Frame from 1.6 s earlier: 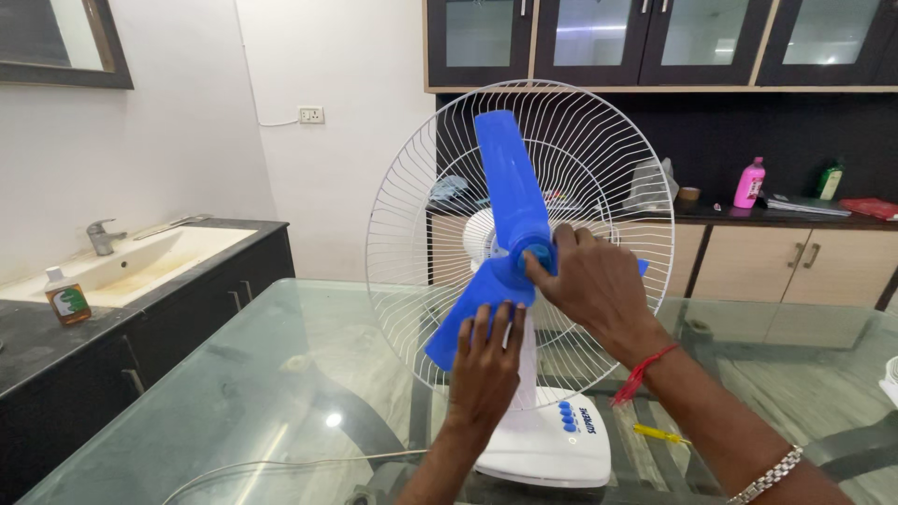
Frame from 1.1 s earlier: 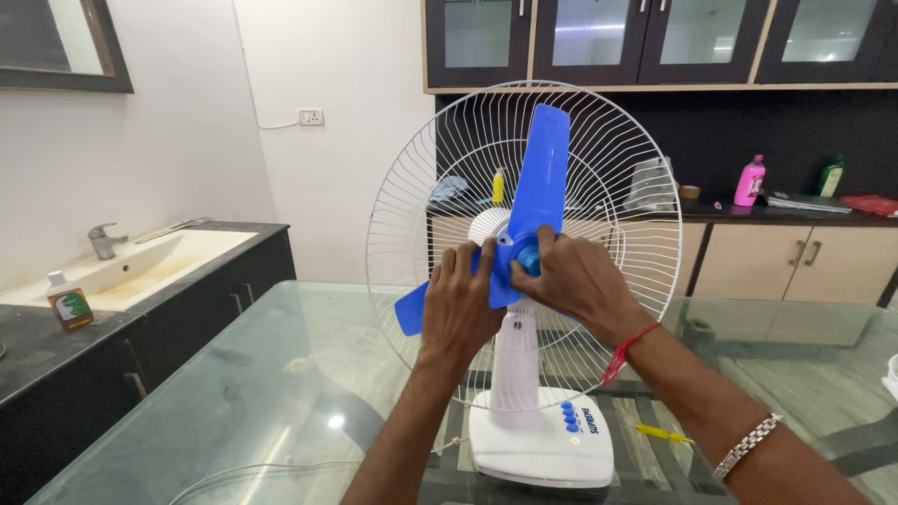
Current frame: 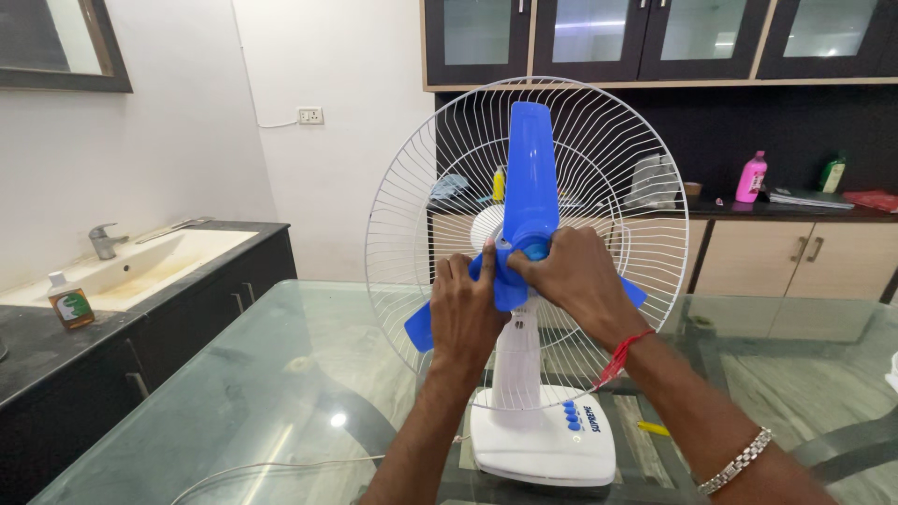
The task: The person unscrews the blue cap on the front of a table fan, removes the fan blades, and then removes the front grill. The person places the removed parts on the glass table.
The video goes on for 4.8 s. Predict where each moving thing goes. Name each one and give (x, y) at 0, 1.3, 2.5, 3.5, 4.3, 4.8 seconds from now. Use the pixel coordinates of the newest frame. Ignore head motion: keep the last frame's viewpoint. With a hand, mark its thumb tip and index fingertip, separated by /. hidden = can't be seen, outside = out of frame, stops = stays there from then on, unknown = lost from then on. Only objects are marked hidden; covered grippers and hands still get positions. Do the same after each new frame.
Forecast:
blue screw cap: (533, 250) (524, 254) (527, 256) (529, 257) (535, 254) (552, 260)
left hand: (499, 308)/(487, 240) (501, 311)/(480, 241) (494, 312)/(478, 246) (497, 308)/(479, 243) (497, 308)/(483, 244) (523, 327)/(503, 259)
right hand: (514, 257)/(547, 276) (531, 251)/(551, 260) (512, 265)/(532, 242) (514, 265)/(555, 261) (523, 249)/(546, 237) (544, 246)/(555, 242)

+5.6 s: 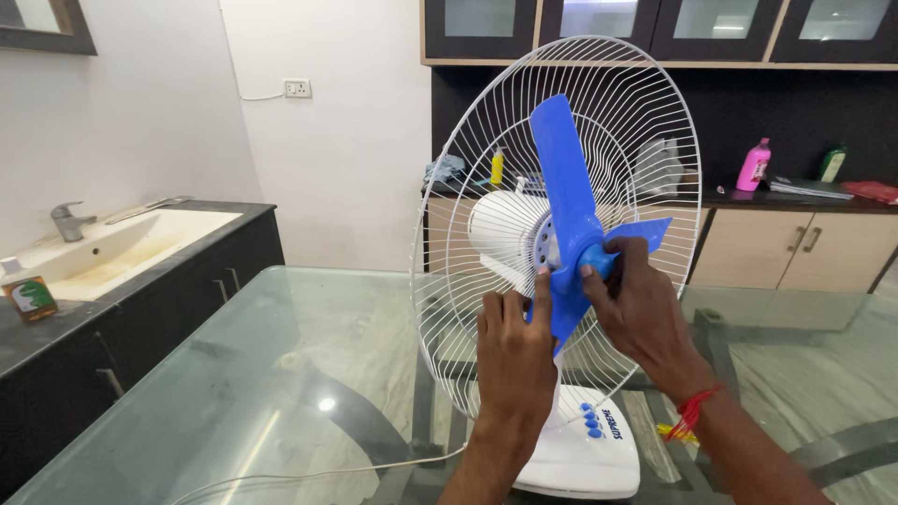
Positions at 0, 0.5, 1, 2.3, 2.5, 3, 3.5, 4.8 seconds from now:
blue screw cap: (596, 262) (586, 255) stops
blue three-blade fan propeller: (582, 260) (573, 249) (566, 242) (577, 250) stops
white table fan with rear grill: (539, 252) (531, 244) (524, 239) (541, 250) stops
left hand: (550, 337)/(540, 270) (532, 343)/(532, 265) (525, 342)/(516, 267) (525, 350)/(513, 275) (523, 347)/(512, 275) (527, 352)/(509, 279) stops
right hand: (593, 265)/(612, 254) (606, 266)/(620, 270) (589, 244)/(612, 254) (573, 261)/(613, 274) (568, 262)/(615, 264) (573, 261)/(612, 284) (566, 258)/(609, 278) (576, 256)/(617, 274)

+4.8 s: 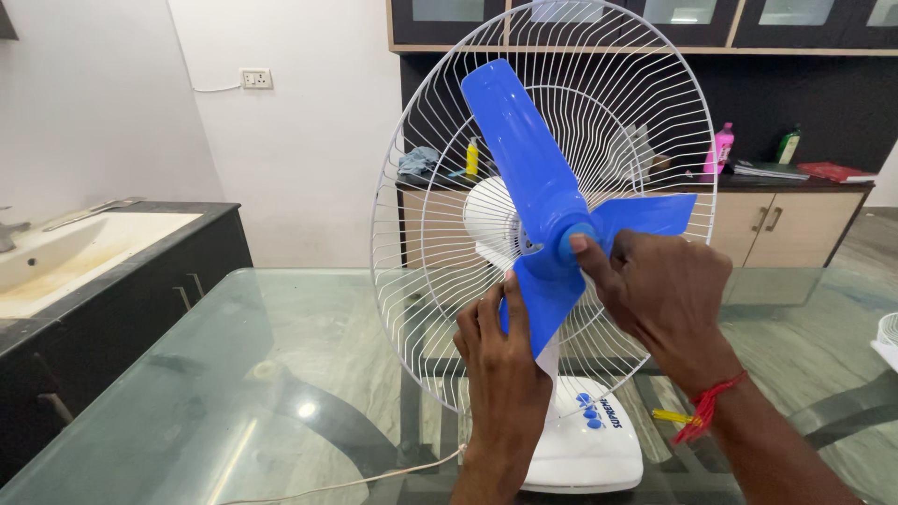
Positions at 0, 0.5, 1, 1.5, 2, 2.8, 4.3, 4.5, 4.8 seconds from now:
blue screw cap: (578, 244) (582, 247) (589, 244) (590, 246) (597, 251) (599, 247) (599, 257) (606, 259) (596, 248)
blue three-blade fan propeller: (570, 241) (573, 243) (576, 241) (577, 241) (583, 245) (583, 243) (585, 250) (591, 250) (581, 244)
left hand: (521, 354)/(507, 276) (529, 346)/(510, 276) (527, 348)/(516, 276) (528, 351)/(519, 276) stops
right hand: (571, 246)/(612, 263) (561, 259)/(606, 222) (555, 257)/(587, 220) (572, 262)/(616, 210) (614, 241)/(605, 282) (616, 221)/(594, 260) (626, 243)/(596, 281) (637, 247)/(605, 288) (597, 289)/(597, 224)

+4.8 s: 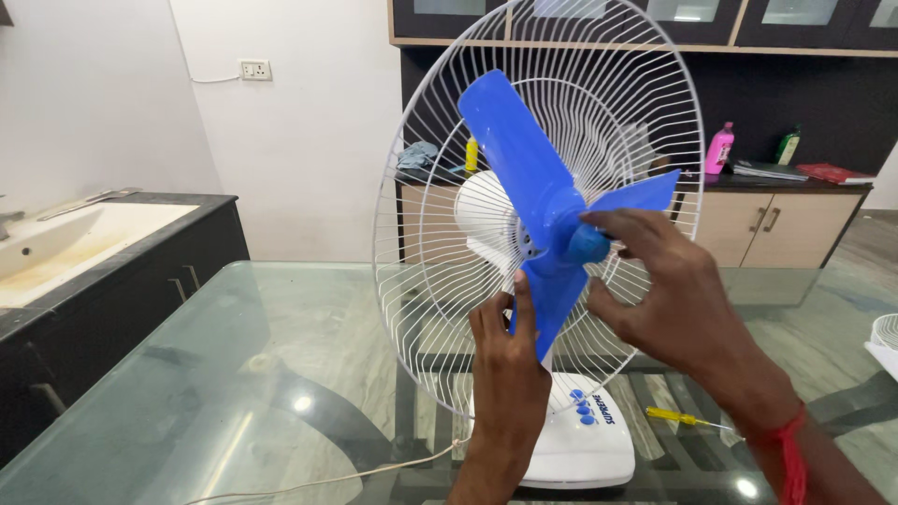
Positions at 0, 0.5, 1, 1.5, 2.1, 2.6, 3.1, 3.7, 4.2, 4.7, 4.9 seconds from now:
blue screw cap: (589, 243) (585, 242) (589, 241) (589, 242) (591, 247) (590, 241) (594, 245) (604, 266) (633, 270) (618, 293) (624, 310)
blue three-blade fan propeller: (574, 238) (570, 236) (572, 236) (568, 236) (571, 241) (569, 233) (572, 234) (564, 233) (561, 234) (547, 237) (551, 237)
left hand: (526, 346)/(517, 270) (521, 345)/(517, 271) (525, 345)/(519, 270) (520, 347)/(518, 271) (528, 339)/(518, 271) (521, 346)/(517, 270) (523, 349)/(523, 271) (525, 341)/(517, 271) (528, 338)/(514, 271) (538, 339)/(512, 280) (595, 359)/(556, 303)
right hand: (590, 284)/(590, 219) (573, 280)/(601, 284) (571, 268)/(608, 262) (606, 215)/(595, 294) (602, 230)/(614, 257) (603, 217)/(594, 285) (599, 216)/(593, 286) (605, 229)/(591, 284) (647, 235)/(603, 285) (650, 276)/(596, 286) (651, 316)/(610, 289)

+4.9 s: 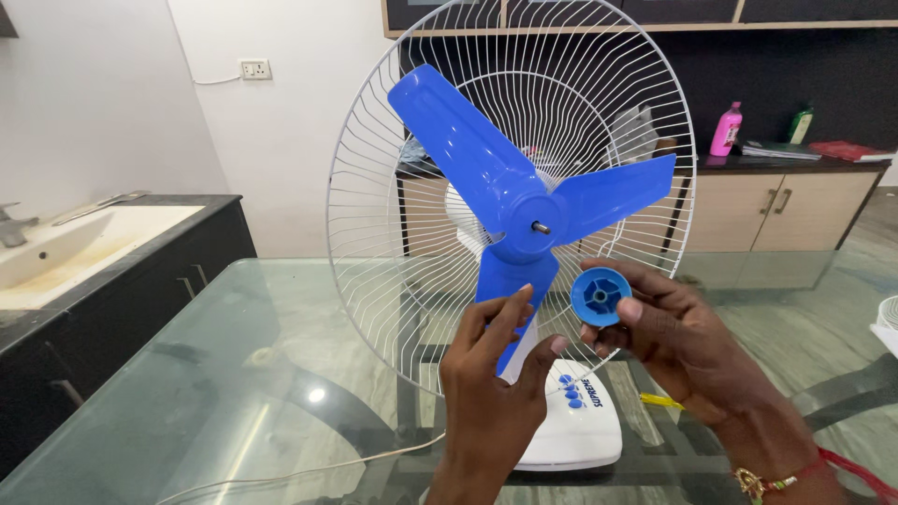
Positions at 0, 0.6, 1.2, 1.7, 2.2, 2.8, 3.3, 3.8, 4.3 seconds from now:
blue screw cap: (600, 296) (618, 359) (624, 377) (609, 400) (639, 427) (661, 435) (687, 424) (679, 412) hidden
left hand: (567, 343)/(529, 290) (631, 390)/(608, 333) (632, 406)/(613, 344) (604, 420)/(601, 373) (577, 459)/(578, 418) (559, 453)/(564, 435) (563, 455)/(566, 438) (575, 451)/(578, 423) (564, 366)/(551, 335)
right hand: (625, 301)/(589, 275) (644, 384)/(614, 333) (649, 396)/(613, 358) (631, 427)/(607, 381) (644, 442)/(632, 413) (654, 445)/(655, 422) (677, 432)/(687, 410) (648, 403)/(651, 381) (584, 323)/(584, 302)

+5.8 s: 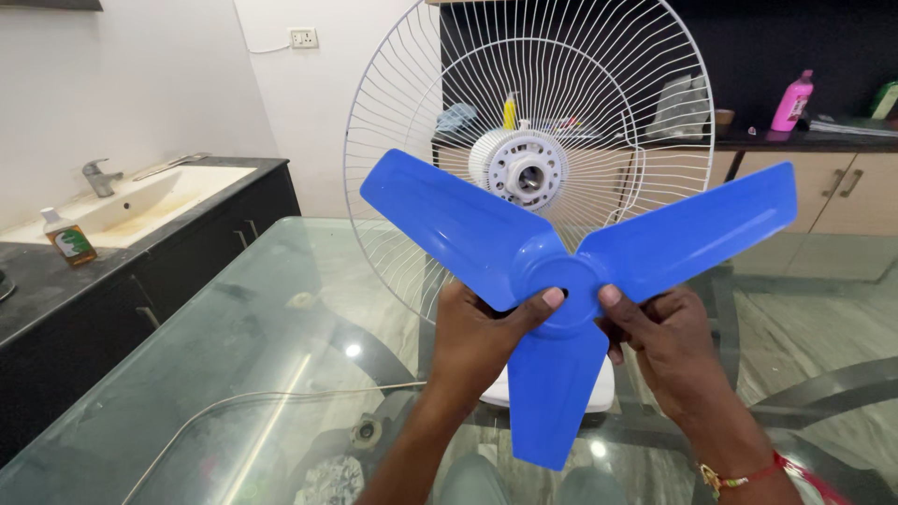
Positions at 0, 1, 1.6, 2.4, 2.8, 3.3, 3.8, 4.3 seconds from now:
blue three-blade fan propeller: (563, 293) (477, 453) (363, 447) (326, 409) (325, 409) stops
left hand: (558, 295)/(546, 279) (445, 462)/(450, 447) (347, 446)/(351, 439) (353, 410)/(301, 377) (382, 381)/(360, 362) (427, 355)/(414, 344) (472, 257)/(462, 239) (512, 204)/(533, 138)
right hand: (607, 292)/(600, 303) (628, 419)/(618, 416) (511, 419)/(497, 415) (457, 413)/(468, 430) (502, 405)/(511, 410) (631, 369)/(640, 363) (616, 284)/(625, 273) (525, 211)/(542, 154)

